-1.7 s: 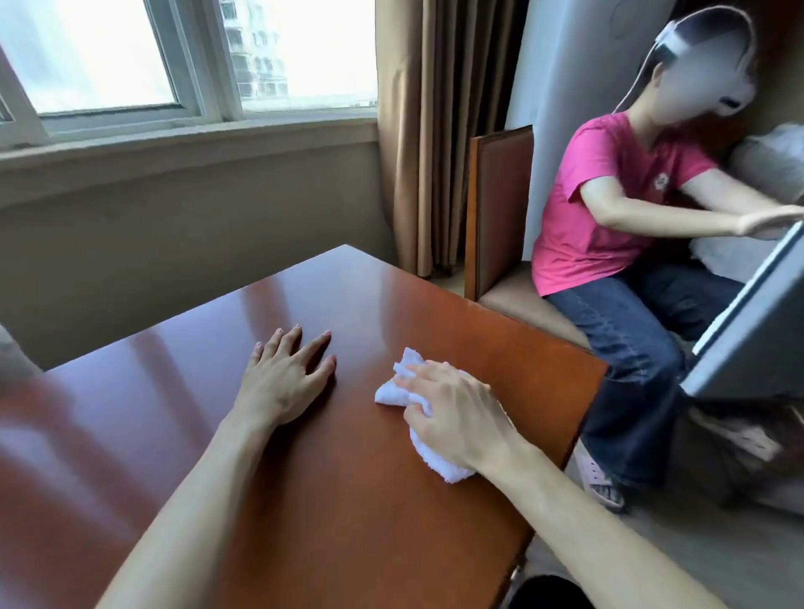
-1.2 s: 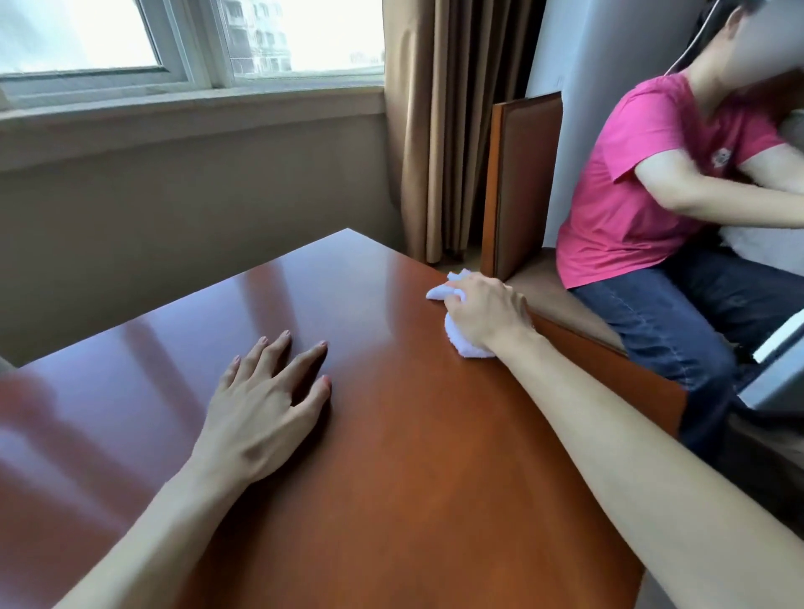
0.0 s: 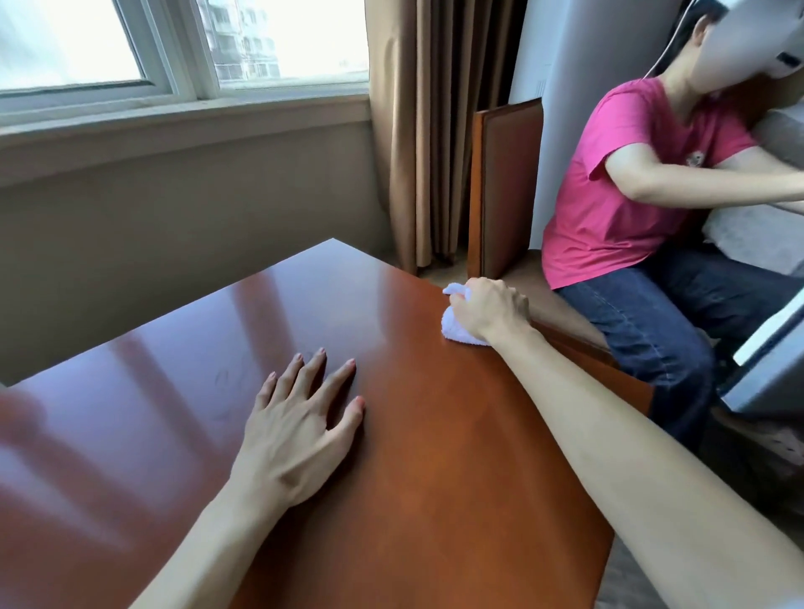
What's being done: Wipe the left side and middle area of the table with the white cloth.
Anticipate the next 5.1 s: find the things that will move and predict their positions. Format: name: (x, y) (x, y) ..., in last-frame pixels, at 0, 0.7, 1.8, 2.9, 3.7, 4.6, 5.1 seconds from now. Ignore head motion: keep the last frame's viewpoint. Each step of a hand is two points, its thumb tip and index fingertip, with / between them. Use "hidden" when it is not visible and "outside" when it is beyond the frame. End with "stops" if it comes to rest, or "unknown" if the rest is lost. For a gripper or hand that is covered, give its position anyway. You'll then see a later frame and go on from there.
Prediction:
white cloth: (465, 316) (503, 436) (520, 365) (547, 424) (583, 392) (490, 506) (434, 321)
left hand: (356, 399)/(350, 354) (358, 407)/(349, 361) (356, 405)/(349, 359) (410, 446)/(412, 394) (406, 448)/(413, 394) (408, 450)/(413, 394) (403, 439)/(413, 391)
right hand: (464, 296)/(466, 301) (486, 415)/(482, 381) (510, 345)/(507, 340) (542, 421)/(515, 401) (580, 370)/(550, 365) (479, 515)/(455, 460) (424, 306)/(408, 301)

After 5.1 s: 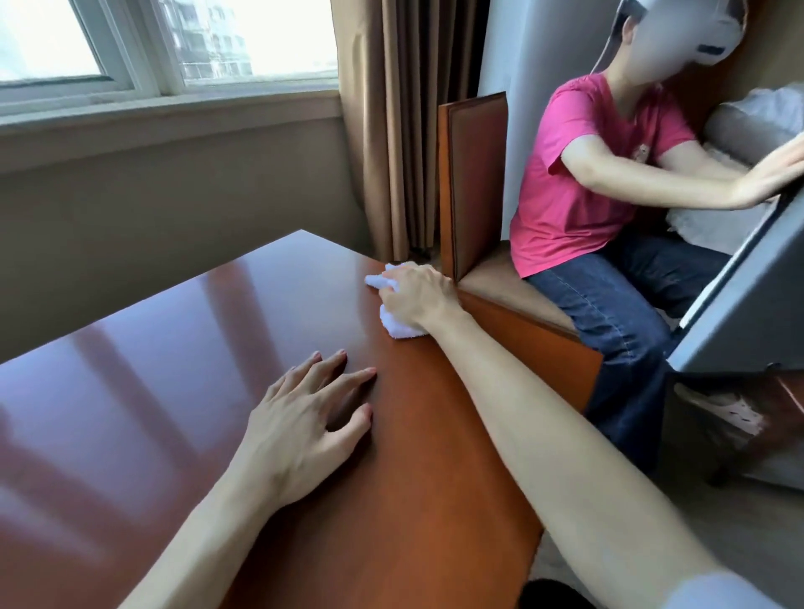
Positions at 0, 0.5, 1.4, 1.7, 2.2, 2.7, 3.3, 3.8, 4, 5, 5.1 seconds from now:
white cloth: (400, 303) (342, 410) (279, 327) (263, 423) (247, 277) (226, 441) (212, 289) (273, 270) (262, 299) (192, 329) (152, 389)
left hand: (363, 408)/(375, 366) (256, 373)/(271, 373) (212, 374)/(191, 343) (161, 380)/(162, 352) (147, 388)/(148, 346) (143, 389)/(147, 354) (140, 385)/(142, 343) (139, 383)/(128, 346) (146, 381)/(130, 347) (121, 375)/(122, 353) (100, 379)/(99, 359)
right hand: (388, 288)/(375, 285) (319, 401)/(299, 378) (256, 314)/(243, 310) (239, 410)/(203, 401) (224, 269)/(227, 272) (202, 426)/(169, 411) (193, 277)/(195, 278) (251, 254)/(254, 262) (248, 285)/(245, 289) (178, 317)/(179, 319) (125, 382)/(121, 378)

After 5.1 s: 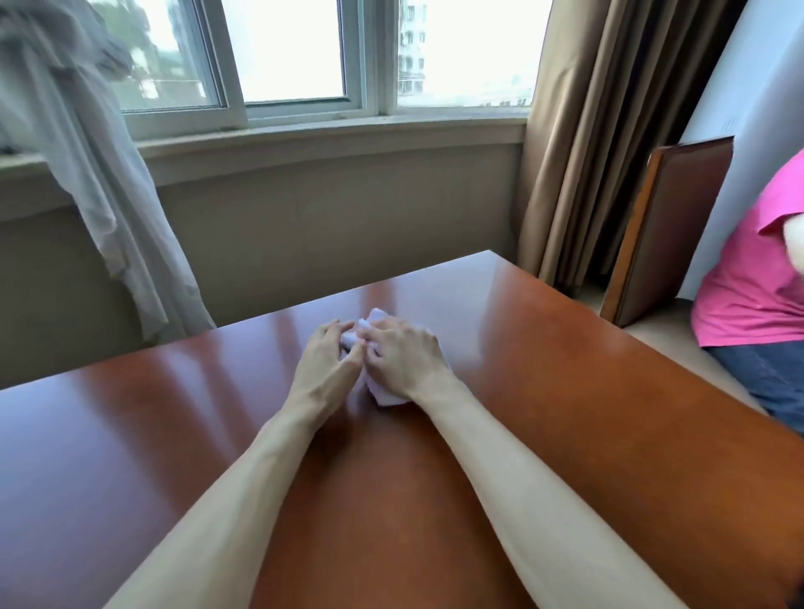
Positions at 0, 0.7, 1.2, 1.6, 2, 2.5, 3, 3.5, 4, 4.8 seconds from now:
white cloth: (382, 358) (513, 453) (526, 321) (459, 410) (560, 324) (483, 369) (436, 443) (424, 350) (365, 523) (558, 415)
left hand: (364, 341)/(356, 324) (386, 456)/(381, 406) (385, 443)/(381, 390) (391, 435)/(384, 389) (424, 365)/(416, 332) (416, 366)/(410, 337) (287, 530)/(297, 478) (265, 495)/(273, 431) (267, 492)/(267, 436) (369, 500)/(366, 438)
right hand: (370, 347)/(362, 342) (504, 433)/(472, 410) (517, 314)/(497, 307) (446, 389)/(417, 371) (553, 308)/(527, 299) (471, 350)/(454, 335) (413, 429)/(404, 416) (412, 333)/(401, 336) (342, 508)/(312, 471) (539, 395)/(518, 385)

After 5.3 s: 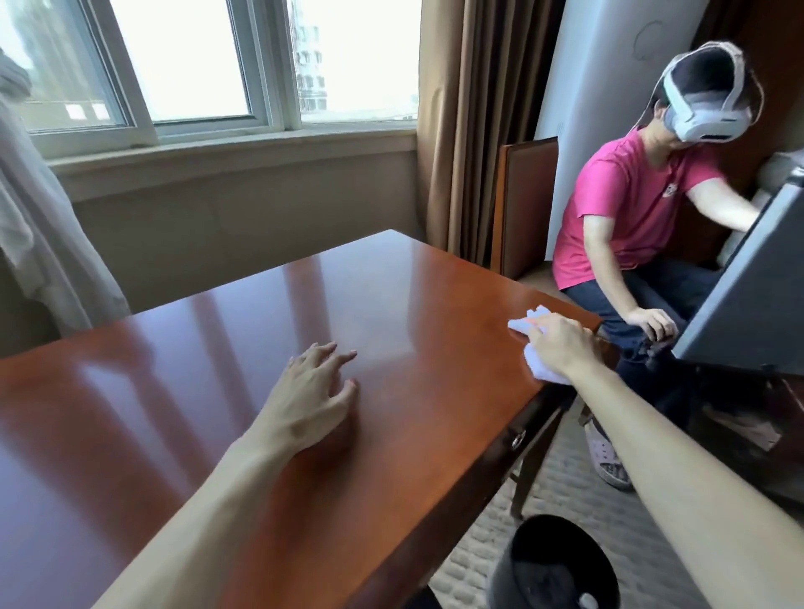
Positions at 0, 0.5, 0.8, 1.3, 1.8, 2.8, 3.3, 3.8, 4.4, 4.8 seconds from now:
white cloth: (543, 344) (424, 348) (337, 384) (305, 447) outside outside (123, 520) (101, 375) outside (22, 395)
left hand: (353, 380)/(355, 353) (263, 392)/(256, 371) (244, 401)/(231, 370) (214, 413)/(205, 390) outside/(157, 541) outside outside outside outside outside
right hand: (527, 328)/(511, 323) (414, 331)/(403, 328) (320, 366)/(296, 360) (273, 443)/(243, 439) outside outside (74, 519)/(47, 499) (70, 360)/(67, 360) outside outside

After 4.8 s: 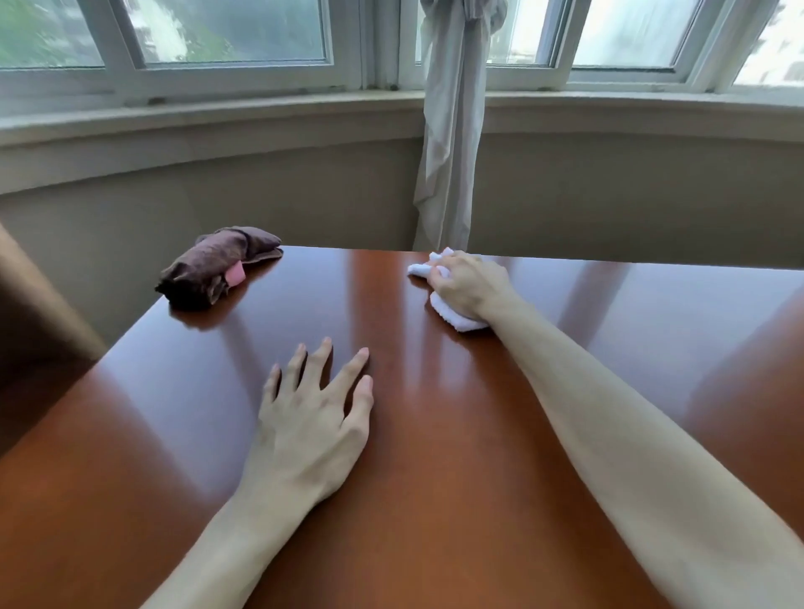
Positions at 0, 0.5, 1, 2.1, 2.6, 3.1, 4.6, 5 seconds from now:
white cloth: (450, 293) (405, 400) outside (618, 343) (501, 382) (573, 597) (348, 515) (333, 308)
left hand: (361, 378)/(364, 340) (331, 353)/(345, 339) outside (494, 416)/(473, 356) (473, 397)/(462, 359) outside/(394, 571) (346, 538)/(342, 441) (316, 321)/(330, 280)
right hand: (438, 268)/(413, 265) (370, 387)/(343, 370) outside (611, 316)/(584, 313) (480, 366)/(446, 353) (537, 594)/(474, 525) (374, 529)/(369, 455) (343, 304)/(343, 290)

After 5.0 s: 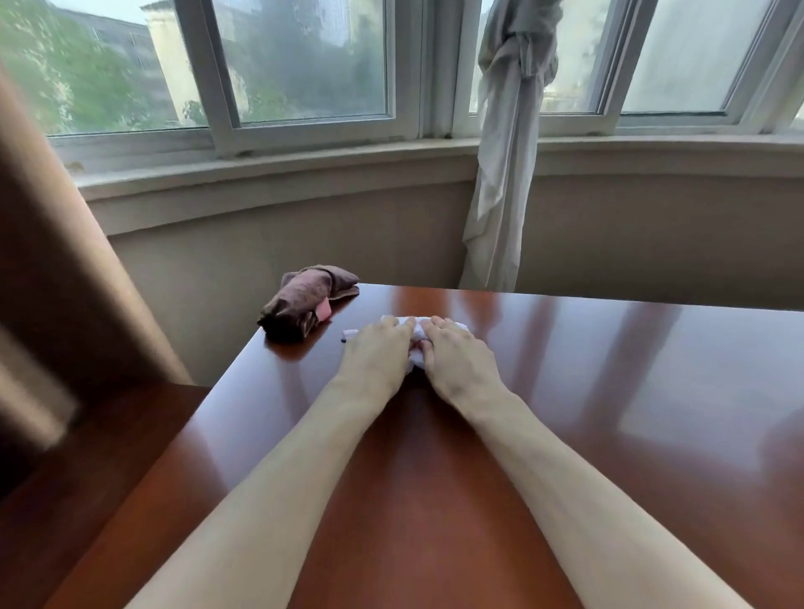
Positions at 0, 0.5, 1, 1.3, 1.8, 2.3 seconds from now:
white cloth: (412, 343) (409, 307) (392, 322) (418, 316) (418, 316) (400, 313)
rolled brown cloth with pink tag: (306, 301) (306, 301) (321, 292) (311, 294) (311, 306) (331, 301)
left hand: (399, 355)/(410, 317) (406, 307)/(406, 289) (326, 290)/(332, 280) (303, 329)/(308, 295) (316, 334)/(324, 314) (342, 303)/(327, 276)
right hand: (426, 340)/(422, 326) (425, 305)/(419, 288) (399, 300)/(395, 301) (328, 286)/(327, 279) (326, 288)/(328, 292) (403, 318)/(398, 293)

